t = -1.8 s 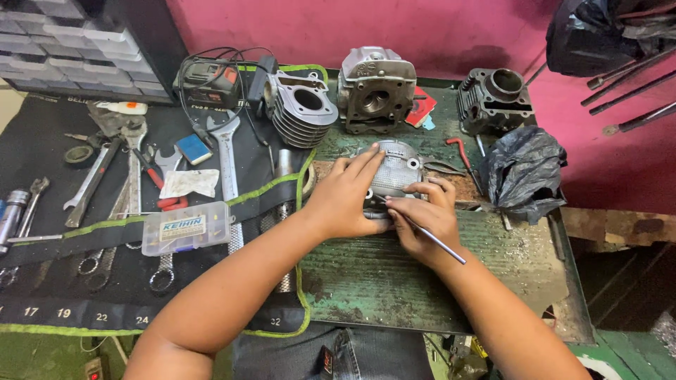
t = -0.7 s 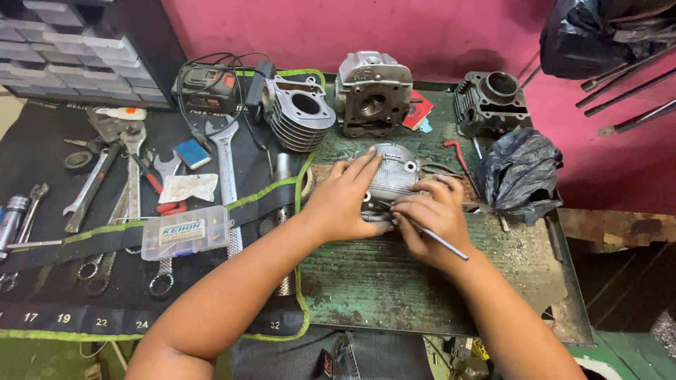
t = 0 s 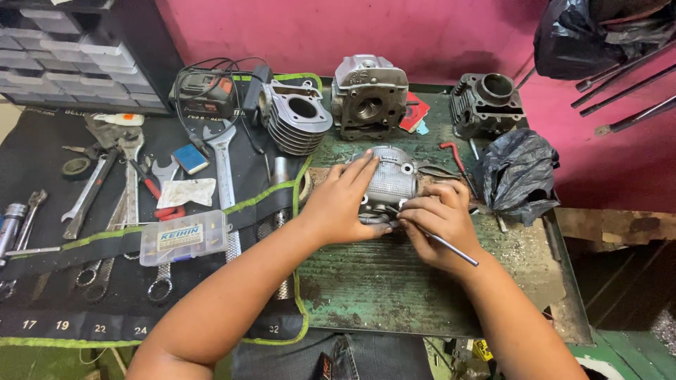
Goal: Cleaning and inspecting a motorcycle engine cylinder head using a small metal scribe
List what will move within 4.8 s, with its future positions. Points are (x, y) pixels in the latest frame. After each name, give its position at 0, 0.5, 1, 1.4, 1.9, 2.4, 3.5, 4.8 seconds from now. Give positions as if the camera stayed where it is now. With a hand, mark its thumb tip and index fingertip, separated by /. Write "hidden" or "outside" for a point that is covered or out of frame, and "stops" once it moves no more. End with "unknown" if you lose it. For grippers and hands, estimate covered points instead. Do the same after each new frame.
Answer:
thin metal scribe: (433, 236) (429, 247) (451, 250) (463, 219) (464, 226) (466, 226) (462, 230) (446, 247)
left hand: (383, 234)/(375, 159) (386, 232)/(378, 158) (386, 232)/(377, 160) (380, 230)/(381, 162) (372, 231)/(384, 166) (366, 229)/(384, 170) (403, 242)/(381, 170) (386, 232)/(387, 173)
right hand: (402, 218)/(400, 218) (403, 227)/(402, 226) (415, 222)/(410, 215) (435, 200)/(435, 197) (434, 207)/(427, 214) (429, 205)/(425, 211) (424, 212)/(420, 216) (411, 227)/(406, 230)

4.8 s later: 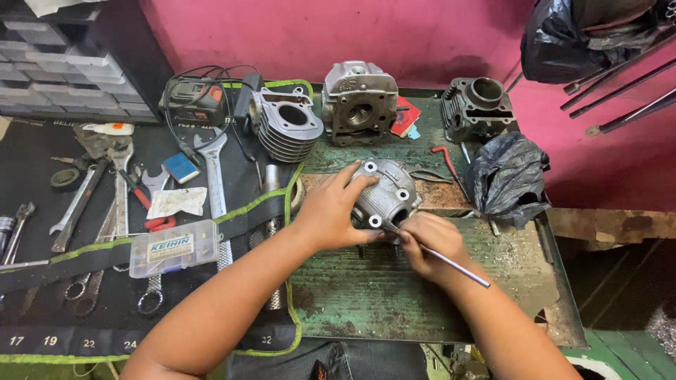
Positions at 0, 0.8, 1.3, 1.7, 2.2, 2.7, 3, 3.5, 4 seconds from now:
thin metal scribe: (437, 254) (464, 214) (475, 218) (465, 230) (469, 231) (454, 233) (459, 246) (447, 241) (447, 240)
left hand: (377, 239)/(377, 180) (392, 236)/(374, 176) (386, 239)/(374, 181) (372, 240)/(374, 182) (369, 243)/(374, 184) (367, 245)/(373, 187) (365, 245)/(373, 187) (379, 243)/(374, 185) (381, 249)/(375, 185)
right hand: (402, 235)/(397, 237) (433, 198)/(425, 205) (441, 196)/(430, 202) (428, 207)/(425, 213) (429, 204)/(424, 209) (413, 209)/(407, 210) (417, 215)/(416, 225) (413, 213)/(415, 203) (406, 221)/(405, 220)

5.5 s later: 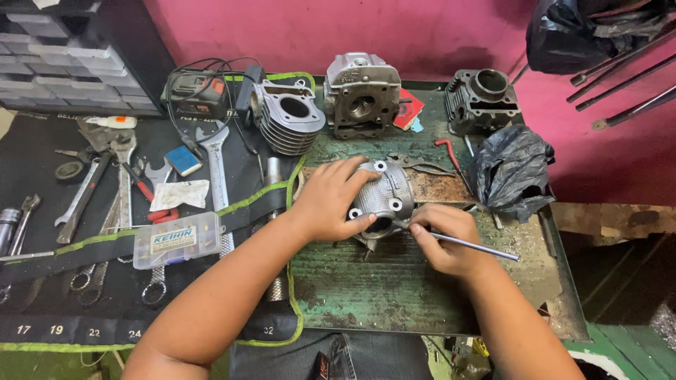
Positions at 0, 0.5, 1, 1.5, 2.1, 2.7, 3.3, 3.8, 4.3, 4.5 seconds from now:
thin metal scribe: (458, 242) (417, 249) (412, 250) (409, 248) (451, 243) (446, 250) (460, 246) (471, 230) (474, 220) (478, 224)
left hand: (375, 223)/(375, 177) (375, 223)/(373, 178) (375, 223)/(373, 177) (376, 223)/(373, 177) (370, 232)/(376, 175) (370, 232)/(376, 176) (385, 245)/(379, 172) (372, 224)/(368, 170) (367, 206)/(355, 164) (367, 203)/(357, 164)
right hand: (411, 223)/(410, 231) (383, 241)/(382, 244) (383, 241)/(382, 242) (378, 237)/(378, 240) (412, 221)/(410, 222) (404, 232)/(413, 239) (413, 221)/(410, 215) (419, 219)/(417, 215) (418, 207)/(418, 205) (423, 207)/(424, 206)

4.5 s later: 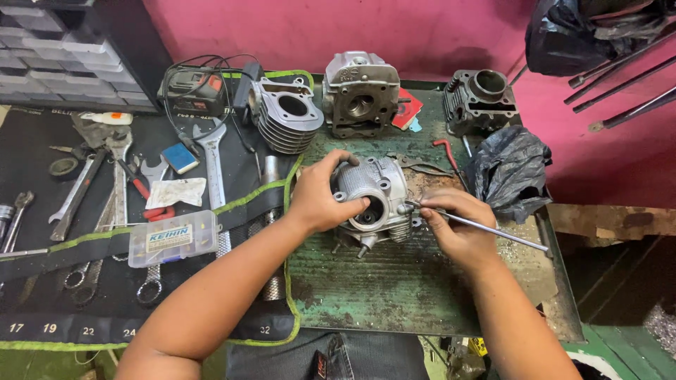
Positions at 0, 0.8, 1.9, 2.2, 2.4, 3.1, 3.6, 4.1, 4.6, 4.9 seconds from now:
thin metal scribe: (476, 225) (466, 225) (457, 234) (458, 231) (480, 229) (430, 247) (434, 246) (421, 241) (429, 234) (429, 234)
left hand: (366, 202)/(356, 163) (368, 186)/(355, 157) (376, 279)/(404, 199) (371, 253)/(399, 187) (371, 252)/(399, 189) (374, 244)/(392, 180) stops
right hand: (422, 208)/(423, 206) (415, 203)/(416, 204) (409, 201)/(408, 200) (410, 201)/(408, 199) (422, 203)/(423, 199) (388, 225)/(382, 223) (394, 225)/(384, 224) (383, 224)/(371, 222) (386, 219)/(375, 221) (386, 218)/(377, 220)

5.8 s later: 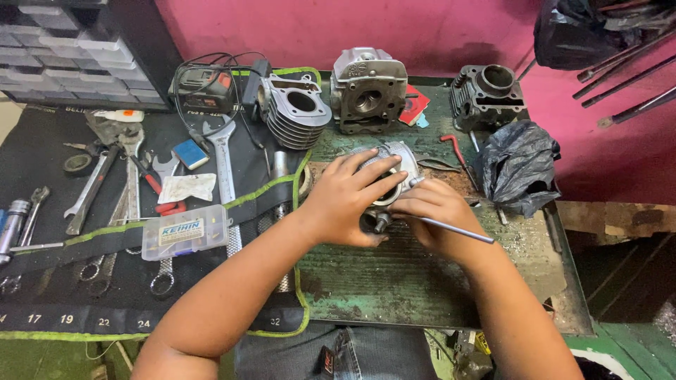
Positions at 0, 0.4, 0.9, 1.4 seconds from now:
thin metal scribe: (438, 225) (443, 225) (457, 215) (465, 215)
right hand: (400, 208)/(389, 207) (394, 213)/(388, 209) (417, 201)/(406, 198) (416, 203)/(409, 202)

